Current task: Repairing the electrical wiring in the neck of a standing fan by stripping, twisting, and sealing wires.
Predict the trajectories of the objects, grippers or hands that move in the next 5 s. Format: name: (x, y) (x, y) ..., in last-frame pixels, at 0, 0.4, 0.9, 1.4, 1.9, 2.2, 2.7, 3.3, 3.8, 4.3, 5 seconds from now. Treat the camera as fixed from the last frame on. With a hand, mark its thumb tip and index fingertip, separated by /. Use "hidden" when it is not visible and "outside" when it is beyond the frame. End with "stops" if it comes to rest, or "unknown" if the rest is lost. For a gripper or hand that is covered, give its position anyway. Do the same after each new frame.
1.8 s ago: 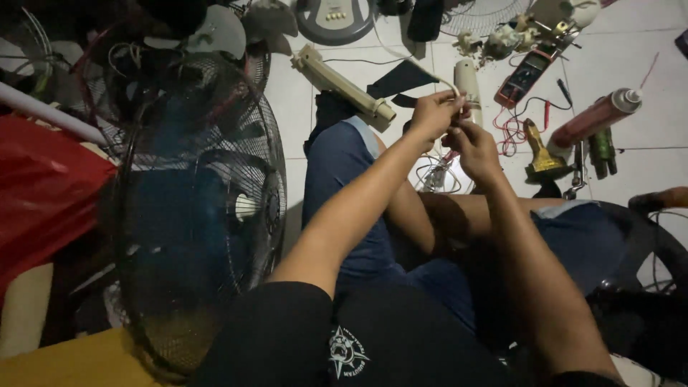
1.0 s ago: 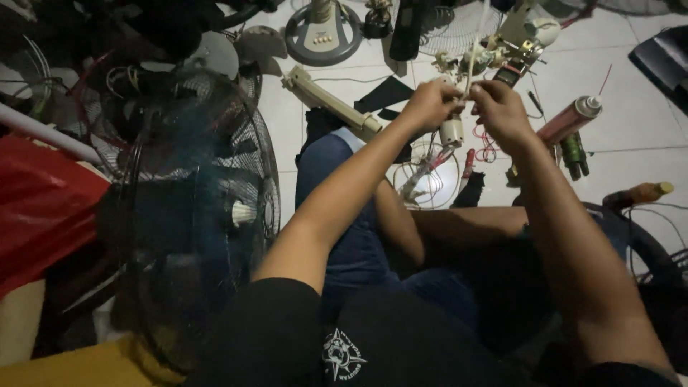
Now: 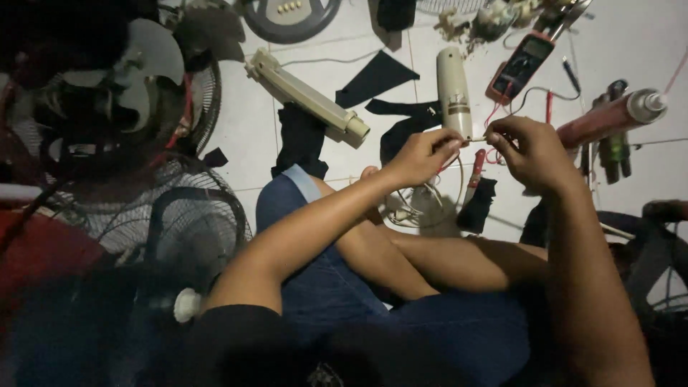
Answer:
white sleeved electrical cable: (477, 139) (463, 132) (461, 149) (463, 150) (461, 150) (460, 150) (455, 147) (453, 150) (456, 145) (461, 145) (462, 142)
left hand: (454, 147)/(462, 145) (448, 135)/(449, 126) (445, 150)/(446, 151) (453, 146)/(452, 143) (447, 148)/(450, 149) (448, 150)/(450, 149) (443, 143)/(442, 148) (438, 150)/(443, 149) (445, 145)/(450, 145) (446, 144)/(448, 142) (448, 142)/(452, 136)
right hand: (494, 141)/(493, 135) (473, 142)/(473, 129) (472, 157)/(473, 149) (473, 157)/(471, 153) (469, 152)/(468, 152) (467, 154)/(467, 150) (476, 157)/(465, 143) (470, 154)/(462, 144) (461, 152)/(464, 142) (472, 150)/(473, 143) (464, 149)/(469, 140)

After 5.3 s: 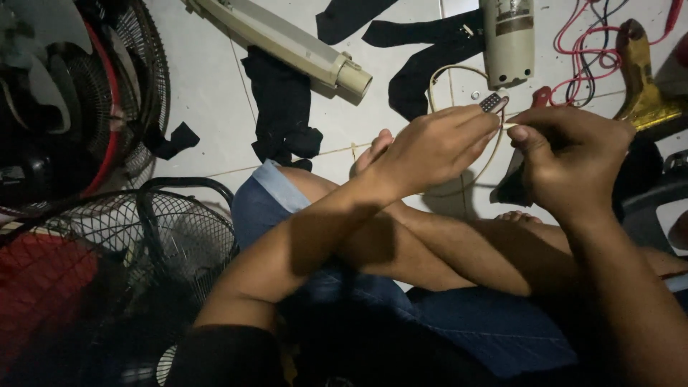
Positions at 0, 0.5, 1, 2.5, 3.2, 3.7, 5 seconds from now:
white sleeved electrical cable: (507, 126) (503, 124) (506, 115) (395, 58) (367, 86) (387, 71) (431, 91)
left hand: (485, 133)/(494, 126) (484, 134)/(498, 125) (480, 114)/(488, 115) (376, 22)/outside (302, 9)/(332, 4) (356, 23)/(368, 12) (466, 114)/(459, 99)
right hand: (511, 126)/(520, 123) (513, 125)/(514, 122) (493, 131)/(505, 111) (441, 163)/(434, 160) (424, 176)/(417, 173) (446, 155)/(456, 162) (459, 118)/(473, 118)

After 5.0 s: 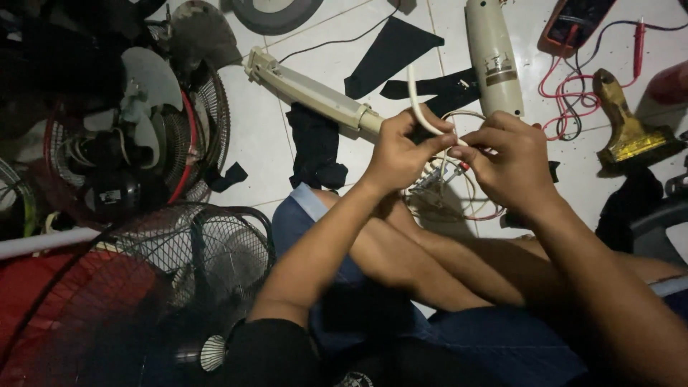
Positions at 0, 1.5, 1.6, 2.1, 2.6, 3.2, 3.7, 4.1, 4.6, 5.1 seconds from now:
white sleeved electrical cable: (426, 125) (422, 140) (425, 140) (416, 161) (415, 181) (423, 180) (433, 172) (468, 172) (461, 140) (480, 102)
left hand: (454, 141)/(447, 130) (418, 113)/(420, 101) (422, 106)/(422, 92) (393, 148)/(390, 145) (382, 167)/(377, 161) (390, 169)/(388, 162) (386, 170)/(372, 166) (420, 181)/(429, 169) (475, 189)/(449, 154) (521, 156)/(533, 149)
right hand: (452, 147)/(464, 146) (435, 168)/(439, 167) (436, 168)/(439, 165) (445, 174)/(444, 173) (440, 189)/(440, 186) (457, 182)/(457, 177) (486, 179)/(482, 171) (531, 184)/(534, 177) (507, 149)/(505, 131) (536, 153)/(553, 103)

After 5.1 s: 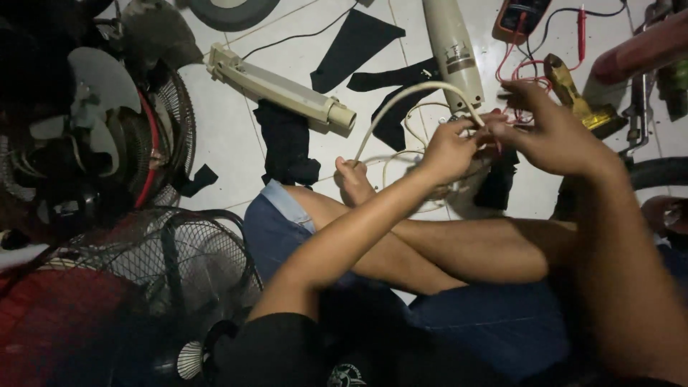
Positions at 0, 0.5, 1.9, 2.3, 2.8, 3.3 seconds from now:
white sleeved electrical cable: (441, 86) (490, 84) (464, 130) (467, 133) (469, 132) (473, 131)
left hand: (483, 138)/(494, 131) (493, 104)/(494, 95) (571, 108)/(557, 105) (572, 108)/(578, 104) (575, 107)/(569, 107) (582, 107)/(577, 105)
right hand: (495, 132)/(509, 83) (542, 119)/(537, 131) (606, 96)/(599, 95) (607, 102)/(596, 100) (611, 101)/(596, 98) (606, 93)/(595, 104)

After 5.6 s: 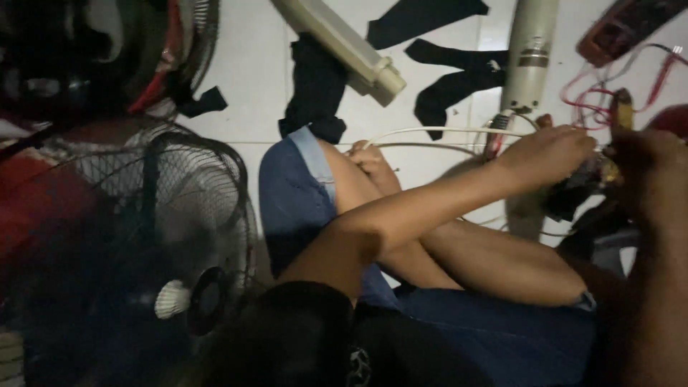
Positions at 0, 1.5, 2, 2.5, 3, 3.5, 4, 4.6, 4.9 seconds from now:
white sleeved electrical cable: (473, 130) hidden (473, 84) (455, 86) (458, 71) (431, 57) (434, 59) (425, 60) (424, 59)
left hand: (578, 152)/(582, 153) (538, 127)/(552, 127) (498, 130)/(506, 142) (481, 103)/(493, 99) (470, 83)/(479, 67) (423, 69)/(441, 93) (432, 73)/(440, 99) (428, 75)/(437, 96) (425, 70)/(436, 91)

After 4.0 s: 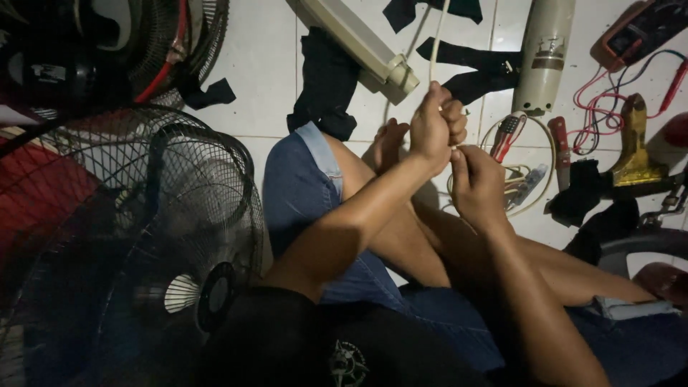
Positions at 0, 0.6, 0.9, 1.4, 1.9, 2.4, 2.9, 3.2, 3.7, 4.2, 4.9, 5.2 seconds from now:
white sleeved electrical cable: (433, 67) (425, 68) (424, 67) (415, 63) (417, 64) (444, 90) (454, 97) (454, 97) (440, 98) (439, 98) (439, 97) (423, 86)
left hand: (431, 81)/(439, 107) (427, 82)/(436, 104) (425, 78)/(435, 99) (414, 76)/(428, 94) (414, 79)/(427, 101) (470, 95)/(468, 106) (477, 119)/(477, 112) (475, 120)/(478, 114) (466, 123)/(468, 119) (470, 125)/(470, 123) (468, 120)/(467, 121) (425, 96)/(442, 104)
right hand: (459, 151)/(449, 158) (460, 150)/(451, 158) (456, 148)/(445, 156) (452, 159)/(448, 165) (459, 157)/(456, 161) (479, 147)/(470, 146) (480, 144)/(474, 143) (481, 145)/(474, 146) (476, 147)/(469, 149) (475, 148)/(470, 148) (472, 148)/(466, 151) (458, 155)/(454, 158)

